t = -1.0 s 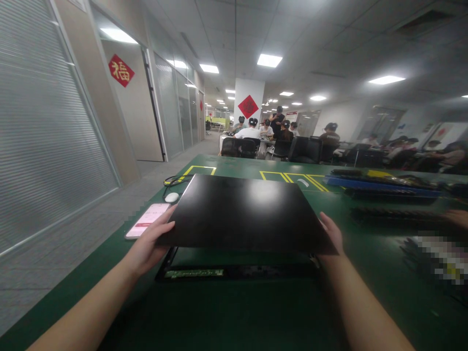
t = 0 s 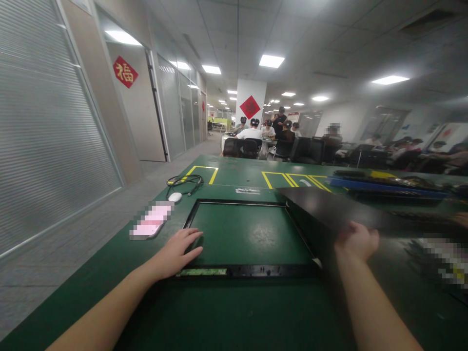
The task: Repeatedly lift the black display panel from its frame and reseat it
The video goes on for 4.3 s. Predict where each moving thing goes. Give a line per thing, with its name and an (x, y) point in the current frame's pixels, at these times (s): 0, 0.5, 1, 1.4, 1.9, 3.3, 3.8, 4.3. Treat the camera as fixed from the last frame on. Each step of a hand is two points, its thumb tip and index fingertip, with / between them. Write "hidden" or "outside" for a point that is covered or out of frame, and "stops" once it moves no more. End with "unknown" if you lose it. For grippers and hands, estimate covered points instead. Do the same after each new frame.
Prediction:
black display panel: (342, 212) (334, 213) (329, 217) (328, 218) (332, 212) (247, 217) (243, 216) (241, 208)
left hand: (202, 247)/(204, 235) (202, 249)/(205, 237) (202, 250)/(205, 237) (202, 250)/(205, 237) (202, 250)/(205, 236) (183, 219)/(191, 213) (179, 219)/(184, 205) (185, 223)/(184, 201)
right hand: (349, 224)/(362, 224) (342, 228)/(351, 229) (340, 235)/(347, 234) (340, 233)/(346, 233) (340, 226)/(343, 223) (311, 222)/(307, 222) (303, 228)/(297, 222) (298, 228)/(296, 216)

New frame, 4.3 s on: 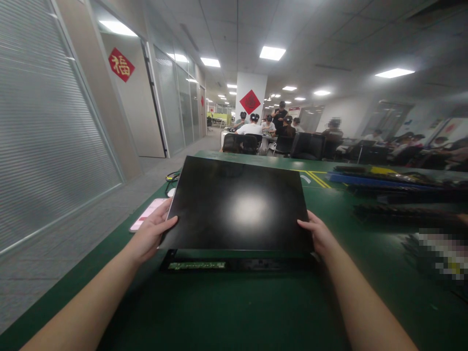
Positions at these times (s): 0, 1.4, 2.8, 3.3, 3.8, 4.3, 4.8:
black display panel: (240, 203) (248, 213) stops
left hand: (183, 217)/(182, 195) (194, 235)/(191, 209) stops
right hand: (296, 222)/(295, 211) (297, 225)/(298, 219) stops

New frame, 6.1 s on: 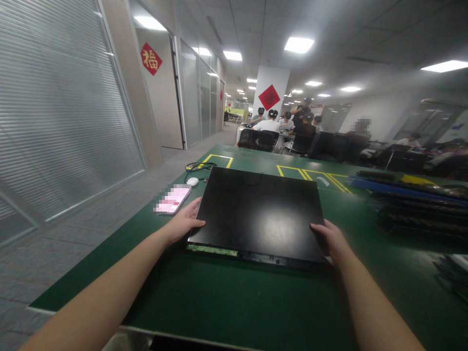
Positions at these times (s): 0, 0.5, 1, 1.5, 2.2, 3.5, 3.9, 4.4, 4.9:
left hand: (207, 223)/(208, 198) (207, 223)/(208, 198) (207, 223)/(209, 198) (207, 223)/(209, 198) (208, 224)/(210, 197) (209, 224)/(215, 201) (211, 222)/(213, 202) (211, 220)/(214, 201) (205, 210)/(203, 193)

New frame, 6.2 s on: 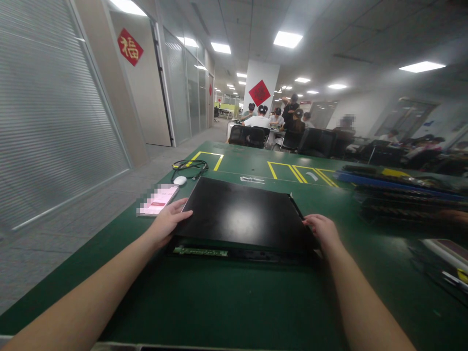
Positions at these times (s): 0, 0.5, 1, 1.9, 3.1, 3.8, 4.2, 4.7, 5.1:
left hand: (196, 213)/(195, 200) (198, 216)/(197, 204) (199, 219)/(201, 203) (201, 219)/(201, 204) (197, 213)/(199, 202) (196, 218)/(195, 208) stops

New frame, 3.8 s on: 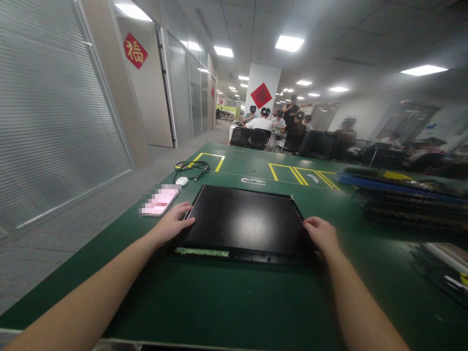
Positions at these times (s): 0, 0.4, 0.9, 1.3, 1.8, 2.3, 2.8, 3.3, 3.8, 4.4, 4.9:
left hand: (197, 219)/(196, 209) (196, 221)/(195, 212) (196, 221)/(197, 212) (196, 222)/(198, 210) (194, 237)/(204, 218) (189, 243)/(203, 222) (189, 243)/(206, 223) (191, 242)/(205, 227) (193, 221)/(196, 216) (191, 221)/(197, 213) (190, 220)/(191, 218)

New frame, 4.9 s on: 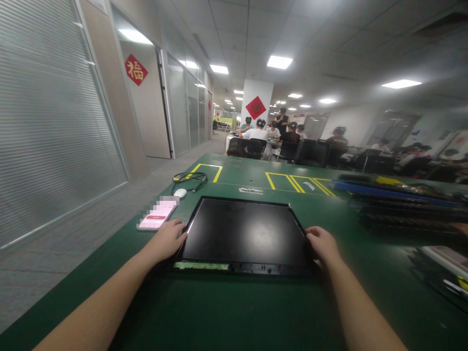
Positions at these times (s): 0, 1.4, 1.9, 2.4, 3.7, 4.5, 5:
black display panel: (244, 229) (245, 225) (244, 224) (242, 228) (252, 212) (303, 206) hidden
left hand: (188, 233)/(189, 231) (190, 222)/(187, 214) (197, 226)/(195, 216) (192, 223)/(193, 226) (194, 217)/(192, 210) (203, 242)/(205, 231) (204, 248)/(206, 234)
right hand: (309, 236)/(305, 233) (304, 238)/(300, 233) (303, 238)/(300, 233) (302, 238)/(298, 234) (319, 222)/(312, 216) (331, 223)/(331, 221) unknown

